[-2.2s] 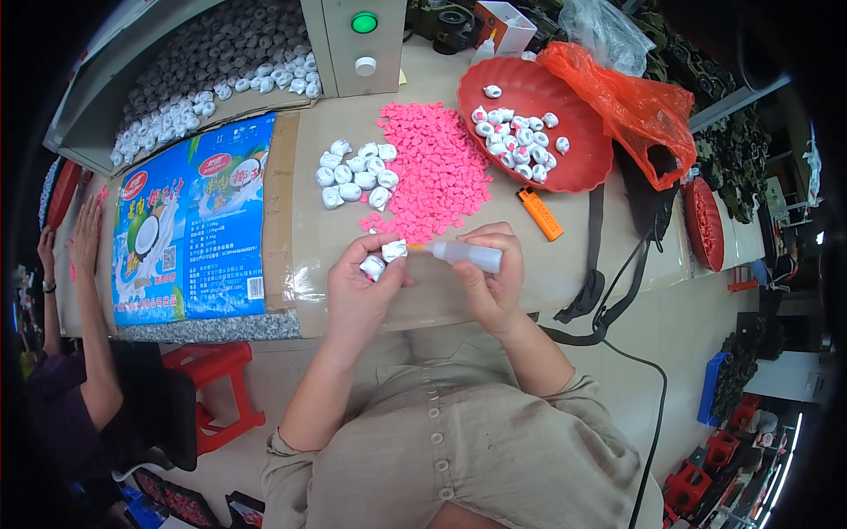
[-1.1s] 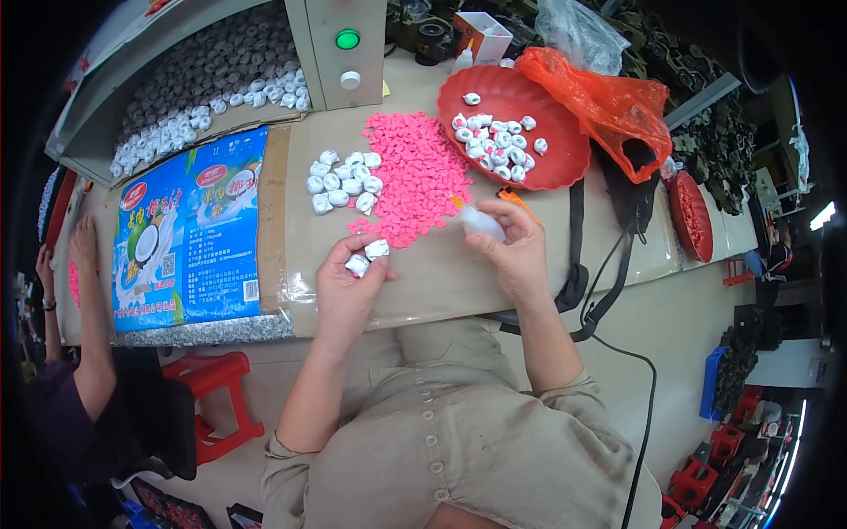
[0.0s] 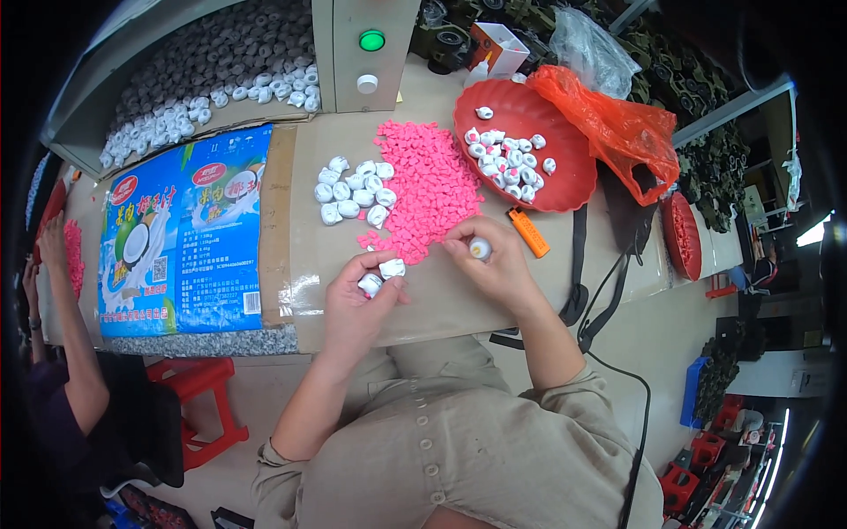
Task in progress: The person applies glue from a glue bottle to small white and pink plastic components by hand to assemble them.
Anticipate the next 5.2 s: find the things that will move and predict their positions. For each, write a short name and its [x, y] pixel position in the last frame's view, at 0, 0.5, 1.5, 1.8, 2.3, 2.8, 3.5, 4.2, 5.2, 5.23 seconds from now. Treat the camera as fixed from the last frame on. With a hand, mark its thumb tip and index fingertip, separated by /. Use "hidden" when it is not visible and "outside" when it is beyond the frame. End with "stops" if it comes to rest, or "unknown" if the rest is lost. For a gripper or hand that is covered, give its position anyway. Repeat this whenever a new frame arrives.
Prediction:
glue bottle with orange nozzle: [479, 247] [454, 259] [440, 265] [438, 271] [445, 273] [499, 249] [476, 237] [470, 249] [462, 262] [462, 262]
white plastic piece with pink insert: [371, 284] [370, 282] [371, 286] [367, 285] [378, 311] hidden hidden hidden hidden hidden
small white plastic piece: [331, 213] [331, 213] [331, 213] [331, 213] [331, 213] [331, 213] [341, 217] [393, 260] stops
left hand: [401, 282]/[397, 258] [400, 279]/[399, 250] [399, 283]/[402, 258] [395, 278]/[399, 257] [385, 269]/[393, 254] [495, 121]/[503, 129] [344, 230]/[339, 209] [402, 273]/[394, 246] stops
right hand: [448, 250]/[451, 244] [421, 269]/[416, 259] [406, 272]/[407, 266] [410, 275]/[406, 267] [413, 278]/[414, 264] [485, 262]/[497, 233] [486, 242]/[484, 218] [476, 250]/[476, 234] [459, 269]/[466, 250] [458, 269]/[466, 251]

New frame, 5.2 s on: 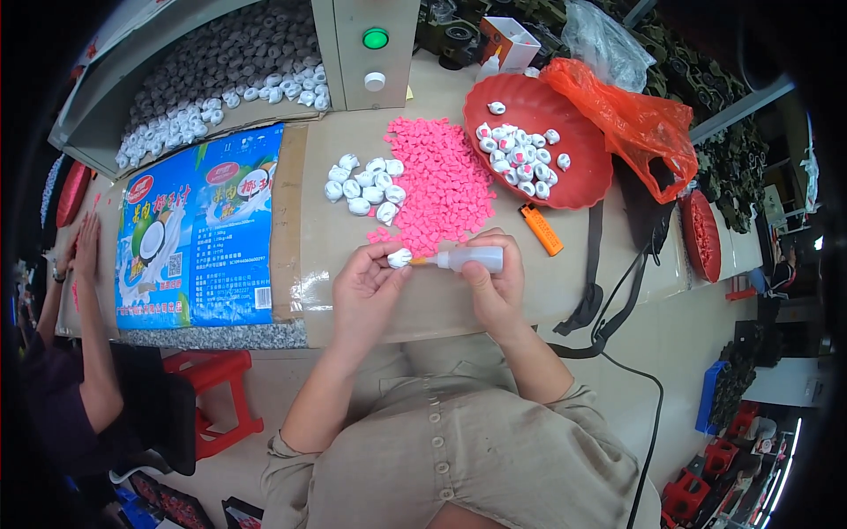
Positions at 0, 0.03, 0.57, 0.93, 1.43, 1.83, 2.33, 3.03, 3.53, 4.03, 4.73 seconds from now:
glue bottle with orange nozzle: [470, 259] [470, 259] [470, 263] [473, 263] [473, 261] [483, 246] [462, 261] [481, 255] [465, 260] [459, 261] [459, 264]
small white plastic piece: [400, 258] [400, 258] [400, 259] [400, 257] [398, 258] [384, 252] [384, 252] [415, 257] [421, 264] [415, 266] [409, 262]
tiny pink plastic piece: hidden hidden hidden hidden hidden hidden hidden [440, 259] [426, 268] [421, 268] [414, 262]
left hand: [408, 272]/[401, 247] [408, 272]/[401, 247] [410, 273]/[402, 249] [409, 271]/[399, 246] [407, 271]/[398, 247] [396, 264]/[385, 239] [394, 263]/[384, 238] [417, 269]/[415, 241] [419, 277]/[424, 251] [416, 279]/[420, 254] [408, 264]/[413, 251]
right hand: [467, 267]/[474, 248] [466, 267]/[474, 248] [460, 272]/[478, 251] [463, 271]/[481, 250] [469, 266]/[483, 247] [474, 260]/[485, 235] [451, 263]/[456, 251] [448, 259]/[447, 250] [433, 272]/[440, 267] [428, 270]/[429, 260] [429, 272]/[432, 257]

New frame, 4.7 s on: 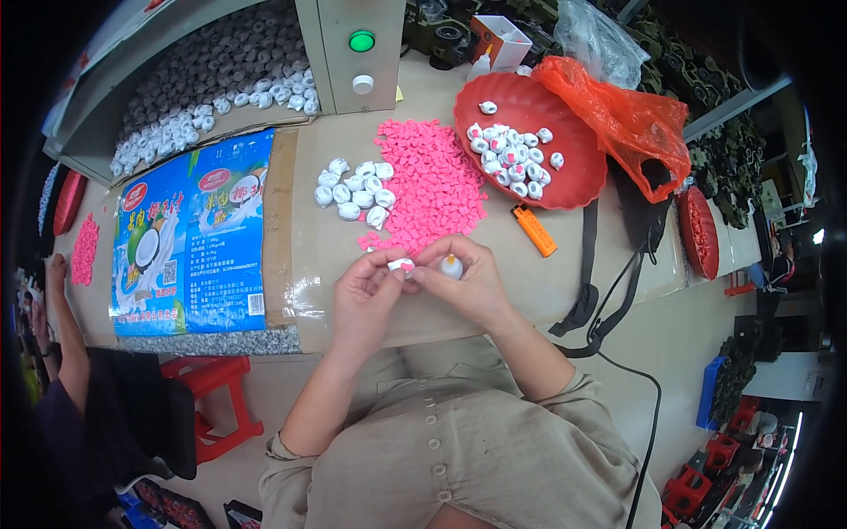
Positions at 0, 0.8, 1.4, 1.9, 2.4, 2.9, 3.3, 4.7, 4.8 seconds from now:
glue bottle with orange nozzle: [451, 267] [458, 240] [456, 235] [459, 234] [473, 230] [447, 240] [472, 236] [465, 262] [465, 263]
small white plastic piece: [401, 266] [324, 265] hidden hidden [395, 318] [379, 299] [366, 282] [370, 295] [370, 295]
small white plastic piece: [349, 210] [349, 210] [349, 210] [424, 320] [417, 301] [420, 273] [385, 260] [392, 265] [392, 266]
left hand: [400, 267]/[404, 254] [335, 226]/[339, 220] [413, 382]/[395, 356] [437, 343]/[437, 312] [421, 311]/[412, 296] [429, 294]/[430, 263] [403, 271]/[396, 243] [403, 279]/[395, 252] [403, 280]/[396, 253]
right hand: [421, 275]/[424, 260] [467, 238]/[463, 222] [472, 231]/[464, 224] [475, 228]/[465, 222] [497, 223]/[482, 215] [469, 220]/[445, 226] [484, 230]/[477, 221] [462, 269]/[469, 253] [459, 270]/[468, 254]

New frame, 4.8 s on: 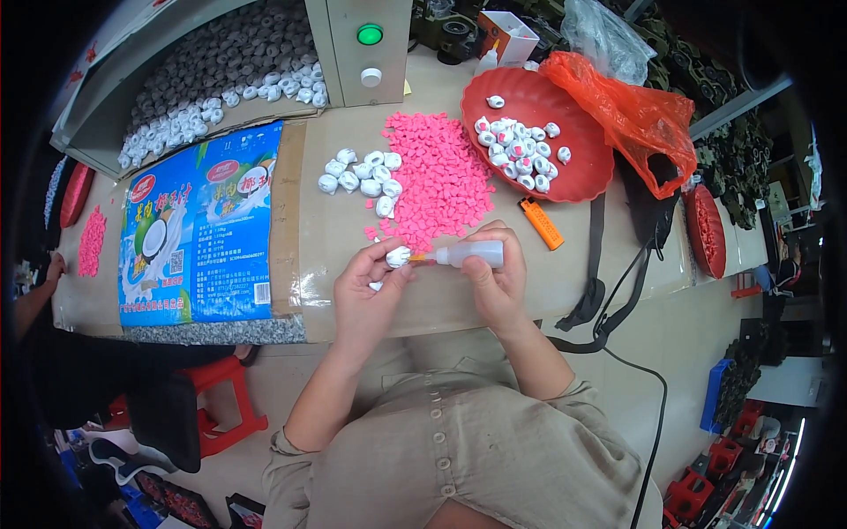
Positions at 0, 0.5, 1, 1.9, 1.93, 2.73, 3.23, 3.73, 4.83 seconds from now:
glue bottle with orange nozzle: [471, 254] [469, 256] [470, 258] [470, 257] [473, 257] [470, 271] [464, 260] [477, 253] [461, 261]
small white plastic piece: [376, 286] [376, 285] [373, 284] [374, 284] [374, 284] [353, 282] [360, 282] [388, 285] [381, 283]
small white plastic piece: [398, 257] [398, 256] [396, 255] [397, 256] [396, 256] [373, 249] [383, 249] [418, 258] [408, 259]
left hand: [409, 271]/[402, 244] [409, 270]/[401, 241] [407, 268]/[398, 242] [406, 270]/[399, 243] [407, 269]/[399, 242] [384, 262]/[376, 234] [392, 262]/[385, 234] [421, 272]/[422, 240] [414, 269]/[415, 248]
right hand: [465, 261]/[474, 245] [461, 266]/[475, 243] [457, 270]/[477, 247] [461, 264]/[476, 244] [467, 261]/[481, 242] [459, 275]/[462, 256] [451, 265]/[449, 251] [440, 259]/[439, 250] [426, 260]/[424, 255]

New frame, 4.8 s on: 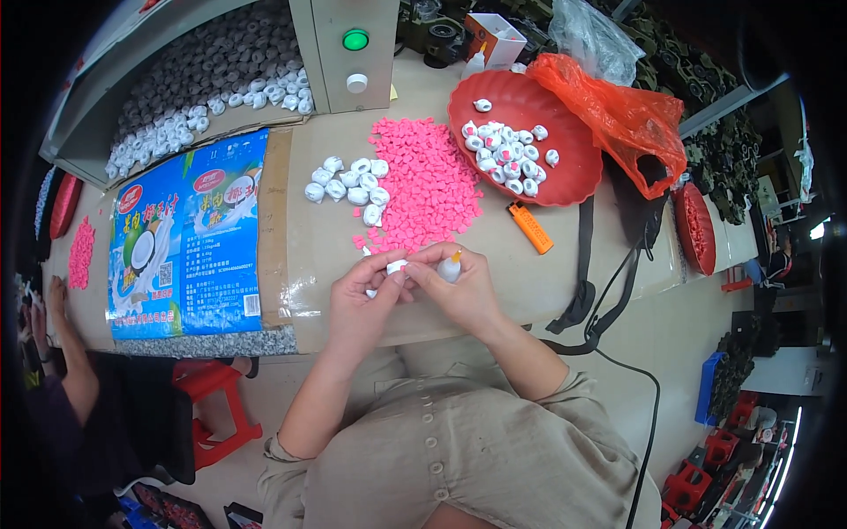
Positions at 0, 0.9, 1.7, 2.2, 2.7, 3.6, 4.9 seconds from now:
glue bottle with orange nozzle: [450, 268] [444, 254] [466, 237] [458, 258] [455, 258] [450, 266] [484, 237]
small white plastic piece: [371, 292] hidden [358, 304] hidden hidden hidden hidden
small white plastic piece: [397, 267] [330, 224] [351, 272] [361, 277] stops
small white plastic piece: [372, 214] [372, 214] [370, 254] [380, 262] stops
left hand: [402, 278]/[404, 255] [364, 213]/[353, 209] [376, 264]/[370, 240] [392, 274]/[383, 249] stops
right hand: [415, 268]/[413, 263] [449, 250]/[441, 235] [475, 237]/[469, 221] [454, 266]/[459, 245] [450, 267]/[458, 248] [438, 277]/[457, 250] [480, 250]/[487, 226]

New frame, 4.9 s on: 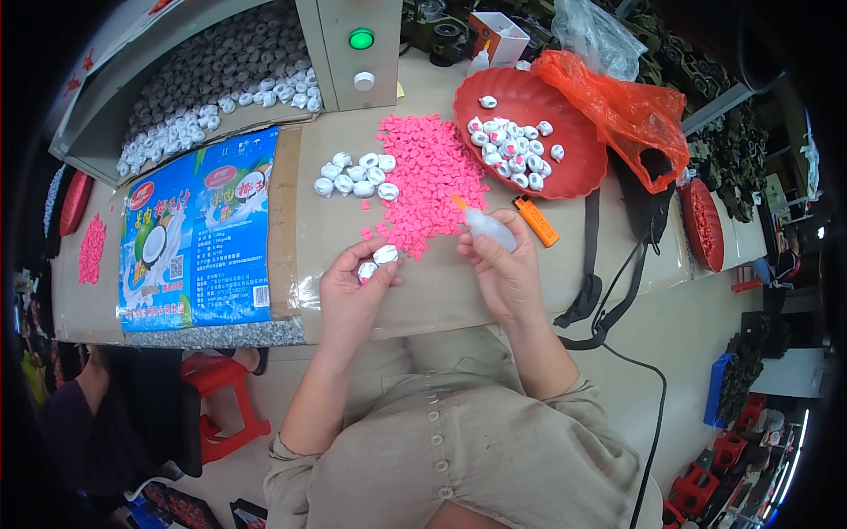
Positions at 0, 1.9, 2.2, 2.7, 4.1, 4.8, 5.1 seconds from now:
glue bottle with orange nozzle: [488, 229] [454, 258] [451, 259] [446, 263] [487, 255] [464, 245] [458, 237]
small white plastic piece: [367, 270] [384, 278] [380, 276] [378, 276] hidden hidden hidden
small white plastic piece: [385, 254] [402, 266] [399, 264] [397, 265] hidden hidden hidden
left hand: [396, 266]/[387, 243] [409, 280]/[413, 254] [404, 273]/[408, 251] [401, 274]/[406, 253] [516, 138]/[507, 135] [312, 189]/[305, 162] [328, 202]/[316, 173]
right hand: [484, 241]/[491, 218] [416, 265]/[418, 256] [417, 266]/[417, 262] [413, 270]/[413, 265] [457, 250]/[451, 251] [464, 248]/[461, 226] [460, 241]/[457, 217]

